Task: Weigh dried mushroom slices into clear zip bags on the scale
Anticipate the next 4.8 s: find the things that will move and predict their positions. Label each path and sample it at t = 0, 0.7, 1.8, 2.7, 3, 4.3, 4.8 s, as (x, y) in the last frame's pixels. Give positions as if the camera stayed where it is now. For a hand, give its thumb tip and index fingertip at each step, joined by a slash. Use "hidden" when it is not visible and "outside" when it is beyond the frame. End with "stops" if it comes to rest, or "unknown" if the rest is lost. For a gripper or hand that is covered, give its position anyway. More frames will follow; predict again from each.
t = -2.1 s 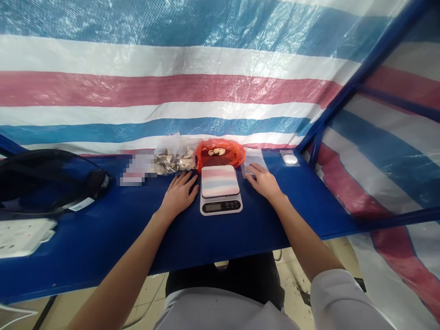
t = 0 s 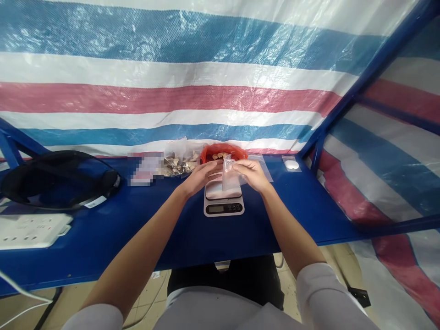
clear zip bag: (232, 174) (221, 173) (212, 164) (206, 173) (206, 173) (213, 167) (215, 168)
left hand: (219, 163)/(227, 162) (219, 162)/(221, 158) (209, 154)/(209, 157) (214, 152)/(212, 165) (214, 156)/(211, 165) (224, 176)/(211, 146) (220, 173)/(212, 152)
right hand: (232, 166)/(227, 165) (234, 165)/(231, 167) (224, 152)/(222, 150) (215, 160)/(213, 163) (214, 160)/(212, 163) (219, 159)/(221, 163) (220, 160)/(218, 163)

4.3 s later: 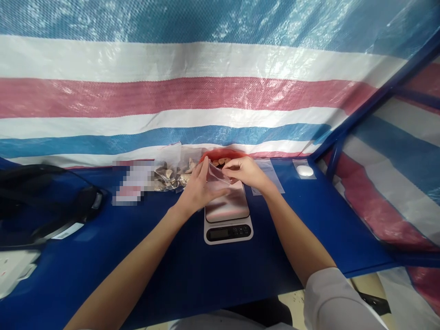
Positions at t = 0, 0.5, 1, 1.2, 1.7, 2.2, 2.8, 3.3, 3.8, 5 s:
clear zip bag: (215, 183) (217, 184) (217, 182) (214, 184) (217, 183) (214, 180) (213, 181) (208, 180) (206, 178) (206, 177)
left hand: (228, 191)/(211, 155) (223, 186)/(213, 161) (224, 186)/(216, 163) (223, 186)/(217, 163) (227, 190)/(217, 163) (224, 183)/(215, 163) (223, 183)/(217, 166) (219, 179)/(213, 165) (215, 176)/(211, 166) (215, 175)/(211, 164)
right hand: (223, 172)/(225, 177) (223, 173)/(221, 177) (222, 168)/(217, 168) (216, 176)/(215, 180) (216, 172)/(217, 175) (221, 168)/(217, 165) (220, 176)/(220, 180) (232, 167)/(229, 169) (227, 162)/(221, 162) (226, 163)/(221, 164)

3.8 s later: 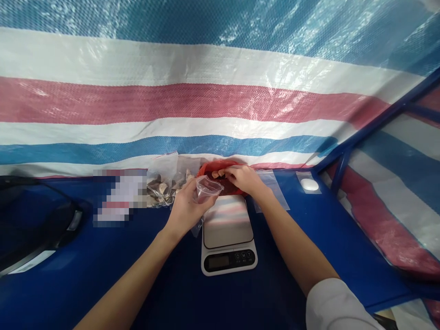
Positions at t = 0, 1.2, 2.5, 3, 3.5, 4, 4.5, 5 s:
clear zip bag: (206, 195) (206, 195) (209, 204) (209, 204) (208, 204) (202, 195) stops
bunch of dried mushroom slices: (222, 172) (222, 175) hidden (214, 197) hidden hidden hidden hidden
dried mushroom slice: (215, 174) (215, 174) hidden hidden hidden (216, 176) (217, 178) (224, 177)
left hand: (217, 193)/(212, 181) (217, 193)/(212, 179) (223, 203)/(223, 183) (222, 203)/(222, 181) (222, 202)/(222, 182) (213, 193)/(209, 177) (213, 192)/(207, 176) (215, 194)/(212, 178)

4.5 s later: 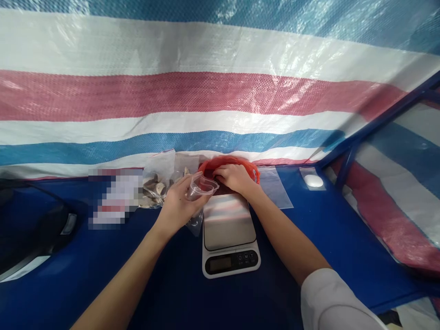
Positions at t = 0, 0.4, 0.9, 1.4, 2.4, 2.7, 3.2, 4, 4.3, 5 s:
clear zip bag: (201, 195) (203, 195) (210, 206) (207, 208) (232, 216) (234, 216) (234, 212) stops
dried mushroom slice: (217, 176) (224, 175) (213, 193) hidden hidden hidden hidden hidden hidden hidden
left hand: (213, 192)/(206, 175) (215, 194)/(212, 176) (225, 205)/(223, 188) (224, 204)/(222, 184) (219, 224)/(215, 200) (220, 227)/(220, 206) (196, 226)/(198, 210) (199, 228)/(196, 207) (199, 228)/(196, 207) (205, 225)/(206, 208)
right hand: (217, 175)/(211, 177) (226, 174)/(219, 175) (220, 193)/(211, 200) (215, 199)/(205, 199) (254, 206)/(252, 203) (260, 215)/(258, 210) (275, 204)/(269, 197) (265, 213)/(260, 200) (265, 213)/(260, 199) (267, 207)/(262, 199)

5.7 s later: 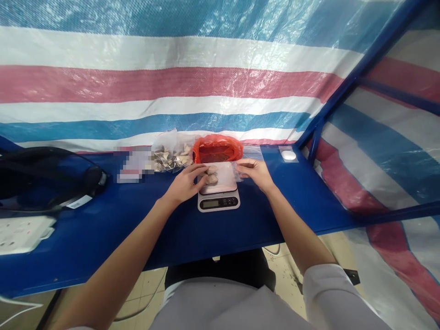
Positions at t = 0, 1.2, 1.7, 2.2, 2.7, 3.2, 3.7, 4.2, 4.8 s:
left hand: (207, 177)/(210, 170) (213, 153)/(210, 157) (209, 151)/(208, 157) (208, 154)/(209, 157) (207, 159)/(206, 161) (210, 154)/(209, 156) (206, 155)/(206, 157) (207, 158)/(207, 160) (208, 159)/(207, 162)
right hand: (235, 167)/(236, 164) (232, 149)/(231, 148) (225, 153)/(224, 154) (228, 154)/(228, 156) (228, 154)/(228, 156) (229, 153)/(229, 155) (227, 154)/(228, 157) (225, 155)/(225, 158) (222, 155)/(223, 158)

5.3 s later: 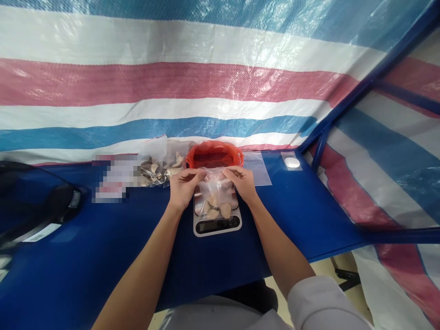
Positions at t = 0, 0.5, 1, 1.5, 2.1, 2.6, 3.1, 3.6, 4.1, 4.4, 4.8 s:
left hand: (206, 173)/(205, 175) (209, 173)/(208, 175) (210, 174)/(208, 176) (211, 175)/(209, 177) (212, 176)/(211, 176) (214, 176)/(212, 177) (218, 178)/(216, 177) (217, 177)/(215, 177) (214, 177)/(212, 181) stops

